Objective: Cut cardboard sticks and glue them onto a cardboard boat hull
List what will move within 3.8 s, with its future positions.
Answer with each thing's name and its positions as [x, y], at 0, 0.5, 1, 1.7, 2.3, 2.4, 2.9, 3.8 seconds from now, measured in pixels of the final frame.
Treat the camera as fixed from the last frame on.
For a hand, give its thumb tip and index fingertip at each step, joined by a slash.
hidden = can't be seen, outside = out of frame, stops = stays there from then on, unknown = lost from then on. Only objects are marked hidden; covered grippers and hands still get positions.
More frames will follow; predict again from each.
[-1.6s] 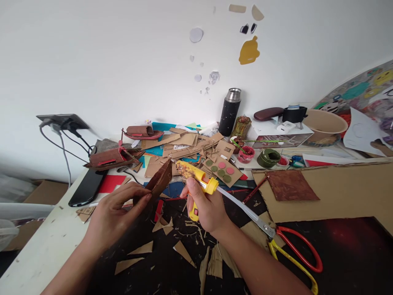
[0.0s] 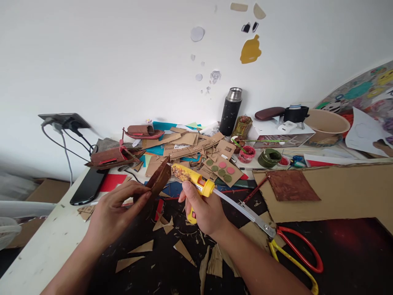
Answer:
yellow hot glue gun: [193, 178] [192, 180] [194, 179] [192, 181] [190, 182] [189, 182] [188, 184] [185, 187]
right hand: [185, 180]/[182, 202] [183, 182]/[180, 205] [186, 180]/[182, 203] [182, 183]/[182, 206] [180, 186]/[181, 209] [179, 187]/[181, 209] [177, 188]/[180, 210] [173, 191]/[182, 214]

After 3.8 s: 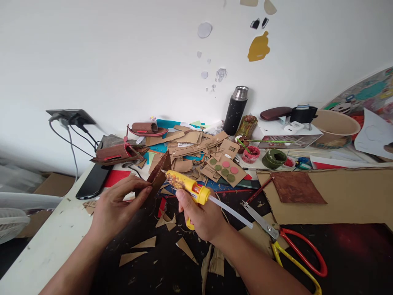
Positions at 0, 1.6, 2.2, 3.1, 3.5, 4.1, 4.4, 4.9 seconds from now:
yellow hot glue gun: [189, 185] hidden [201, 176] [202, 176] [202, 176] [201, 177] [198, 178] [197, 180]

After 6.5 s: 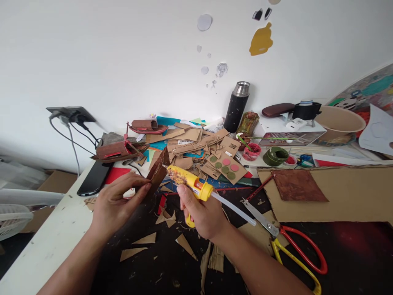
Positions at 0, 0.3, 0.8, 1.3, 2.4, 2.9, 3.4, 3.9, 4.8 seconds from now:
yellow hot glue gun: [190, 181] [189, 182] [186, 183] [184, 184] [195, 176] [200, 173] [201, 174] [200, 174] [197, 177]
right hand: [179, 185]/[184, 208] [178, 185]/[185, 210] [174, 187]/[183, 209] [172, 189]/[180, 209] [185, 180]/[176, 197] [192, 175]/[184, 196] [192, 174]/[188, 200] [190, 175]/[189, 202] [187, 178]/[187, 204]

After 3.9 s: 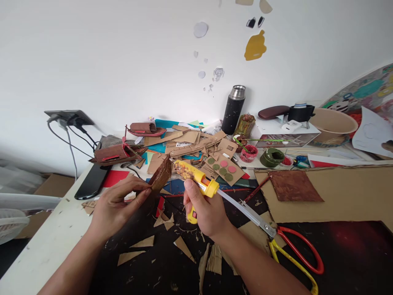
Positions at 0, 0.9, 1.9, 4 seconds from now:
brown cardboard boat hull: [160, 176] [159, 175] [156, 173] [90, 153]
yellow hot glue gun: [197, 176] [194, 179] [190, 181] [148, 205]
left hand: [147, 189]/[149, 193] [145, 188]/[148, 193] [144, 186]/[146, 191] [87, 168]/[88, 171]
right hand: [187, 177]/[187, 204] [184, 180]/[185, 206] [178, 185]/[184, 208] [145, 211]/[160, 218]

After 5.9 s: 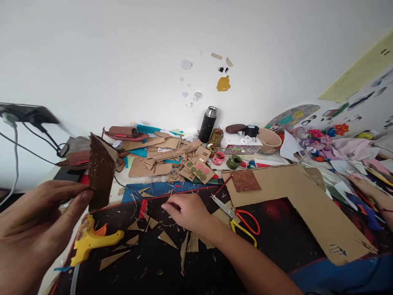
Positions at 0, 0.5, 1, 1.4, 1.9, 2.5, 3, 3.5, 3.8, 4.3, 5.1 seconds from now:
brown cardboard boat hull: hidden hidden [121, 176] [123, 178] [129, 179] [138, 172] [145, 167] [145, 169] [145, 168] [147, 163] [149, 158]
cardboard piece with green and pink dots: [200, 170] [200, 170] [200, 170] [200, 170] [200, 170] [200, 170] [198, 167] [198, 168] [199, 168] [197, 167] [196, 159]
right hand: [162, 205]/[166, 207] [167, 204]/[176, 194] [173, 193]/[177, 186] [172, 190]/[177, 182] [164, 191]/[175, 179] [155, 188]/[170, 181] [160, 176]/[170, 182] [155, 187]/[170, 184] [153, 187]/[167, 185] [155, 179]/[166, 182] [160, 165]/[167, 171]

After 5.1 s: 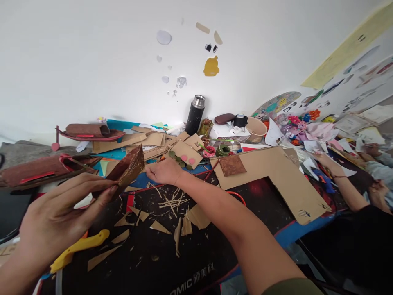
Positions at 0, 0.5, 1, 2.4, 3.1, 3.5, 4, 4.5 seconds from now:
brown cardboard boat hull: [127, 169] [133, 174] [140, 167] [140, 161] [146, 163] [132, 158] [147, 161] [136, 159]
thin cardboard stick: hidden hidden hidden hidden [174, 171] [174, 188] [161, 186] [157, 188]
left hand: [112, 185]/[117, 187] [122, 193]/[123, 193] [131, 182]/[134, 183] [131, 176]/[134, 177] [139, 176]/[141, 179] [124, 171]/[127, 174] [138, 174]/[138, 177] [128, 170]/[125, 175]
right hand: [144, 168]/[153, 173] [145, 167]/[153, 171] [145, 168]/[154, 173] [155, 158]/[160, 162] [175, 170]/[175, 179] [175, 179]/[175, 189] [171, 183]/[174, 189] [162, 188]/[164, 187]

